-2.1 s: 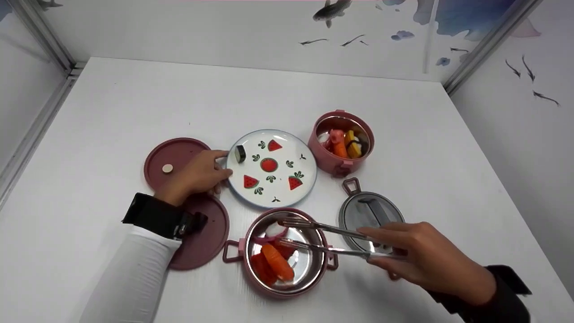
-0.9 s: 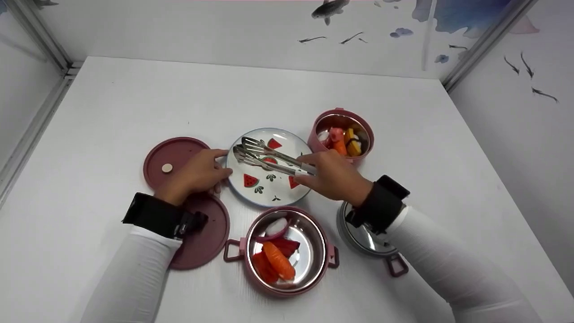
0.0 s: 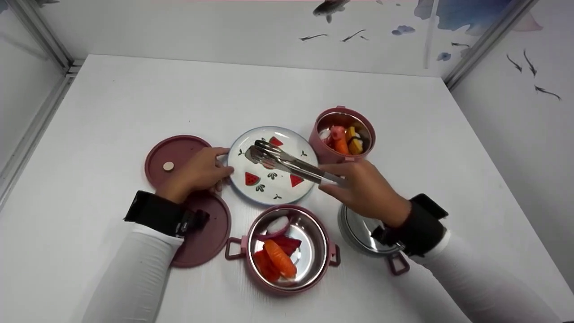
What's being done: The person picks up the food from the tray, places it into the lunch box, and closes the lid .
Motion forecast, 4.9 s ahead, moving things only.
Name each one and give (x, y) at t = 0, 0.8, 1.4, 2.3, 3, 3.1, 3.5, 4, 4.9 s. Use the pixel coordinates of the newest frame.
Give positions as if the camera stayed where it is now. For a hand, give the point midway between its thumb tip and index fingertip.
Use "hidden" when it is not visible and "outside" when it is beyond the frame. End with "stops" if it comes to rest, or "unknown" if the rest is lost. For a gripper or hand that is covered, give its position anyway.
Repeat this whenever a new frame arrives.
metal tongs: (298, 166) (351, 242) (358, 240) (423, 157) (417, 152) (417, 152) (409, 153) (407, 156) (416, 160)
dark green vegetable piece: (255, 154) (290, 224) (295, 228) (301, 234) stops
left hand: (240, 162) (240, 162) (240, 163) (239, 161) (240, 162) (240, 162) (240, 162) (226, 148) (161, 156)
right hand: (321, 183) (379, 256) (379, 251) (427, 171) (420, 162) (419, 164) (415, 170) (410, 161) (411, 160)

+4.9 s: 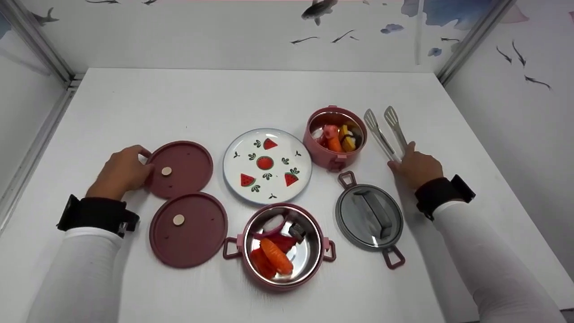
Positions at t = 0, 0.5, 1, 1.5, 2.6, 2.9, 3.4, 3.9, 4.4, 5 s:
maroon inner lid with beige button: (179, 169) (176, 163) (185, 143) (252, 173) (283, 243) (284, 245) (283, 245) (285, 237) stops
left hand: (159, 162) (155, 160) (163, 140) (228, 158) (256, 224) (262, 222) (287, 227) (287, 219) (286, 217) (257, 196)
right hand: (405, 155) (405, 153) (396, 125) (312, 168) (307, 215) (307, 213) (291, 222) unknown

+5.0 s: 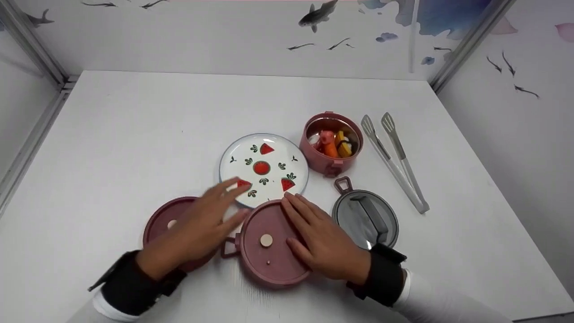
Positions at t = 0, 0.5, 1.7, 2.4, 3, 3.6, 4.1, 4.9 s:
maroon inner lid with beige button: (178, 229) (184, 234) (273, 140) (330, 133) stops
left hand: (253, 201) (169, 219) (250, 125) (309, 118) (314, 121) stops
right hand: (288, 220) (288, 220) (318, 128) (355, 124) (358, 130) (348, 123) (347, 123) (345, 119)

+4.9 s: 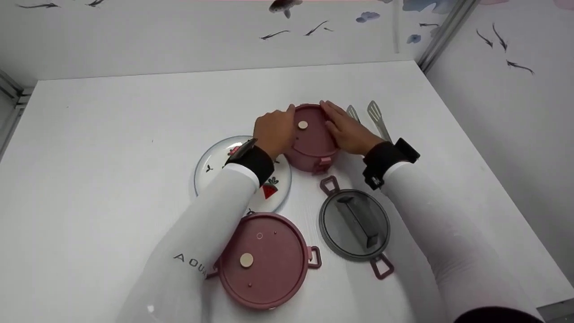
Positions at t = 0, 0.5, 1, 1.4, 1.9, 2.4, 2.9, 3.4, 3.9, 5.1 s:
maroon inner lid with beige button: (311, 130) (315, 129) (315, 129) (315, 129) (314, 128) (311, 115) (292, 136) (267, 216) (263, 247) (256, 207)
pink lunch box tier with side tabs: (311, 146) (313, 143) (312, 142) (312, 141) (312, 140) (308, 131) (287, 159) (260, 240) (257, 262) (247, 232)
white plate with watermelon pattern: (243, 176) (243, 176) (243, 176) (243, 176) (243, 176) (243, 176) (243, 176) (243, 176) (243, 176) (233, 159)
left hand: (297, 118) (294, 123) (291, 110) (297, 111) (294, 113) (289, 101) (262, 126) (229, 210) (226, 246) (220, 211)
right hand: (327, 113) (324, 113) (344, 137) (340, 160) (339, 156) (342, 143) (335, 157) (320, 215) (316, 236) (305, 202)

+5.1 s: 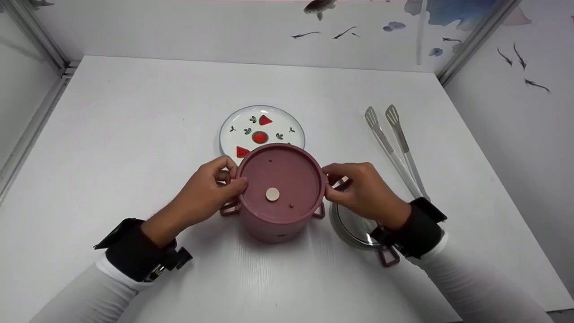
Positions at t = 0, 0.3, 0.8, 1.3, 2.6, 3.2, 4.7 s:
left hand: (247, 184) (247, 178) (244, 201) (245, 201) (259, 154) stops
right hand: (325, 186) (324, 180) (322, 186) (326, 195) (307, 157) (310, 158) (313, 158)

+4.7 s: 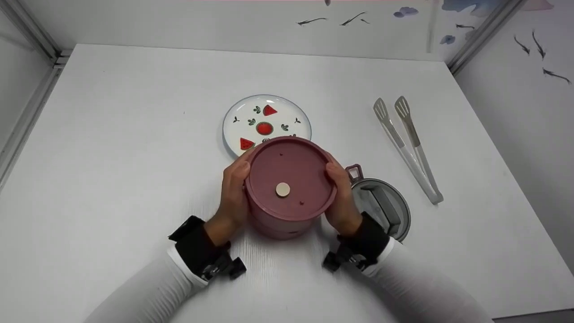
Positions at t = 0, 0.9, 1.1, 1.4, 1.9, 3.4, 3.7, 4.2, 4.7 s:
gray transparent lid with handle: (378, 211) (378, 211) (378, 211) (375, 213) (391, 170) (285, 175) (285, 176) (290, 177) (292, 176)
left hand: (263, 154) (263, 154) (263, 154) (263, 154) (257, 150) (262, 156) (262, 156) (243, 141) (275, 140)
right hand: (324, 155) (353, 170) (378, 188) (379, 203) (398, 155) (278, 165) (277, 165) (308, 147) (316, 141)

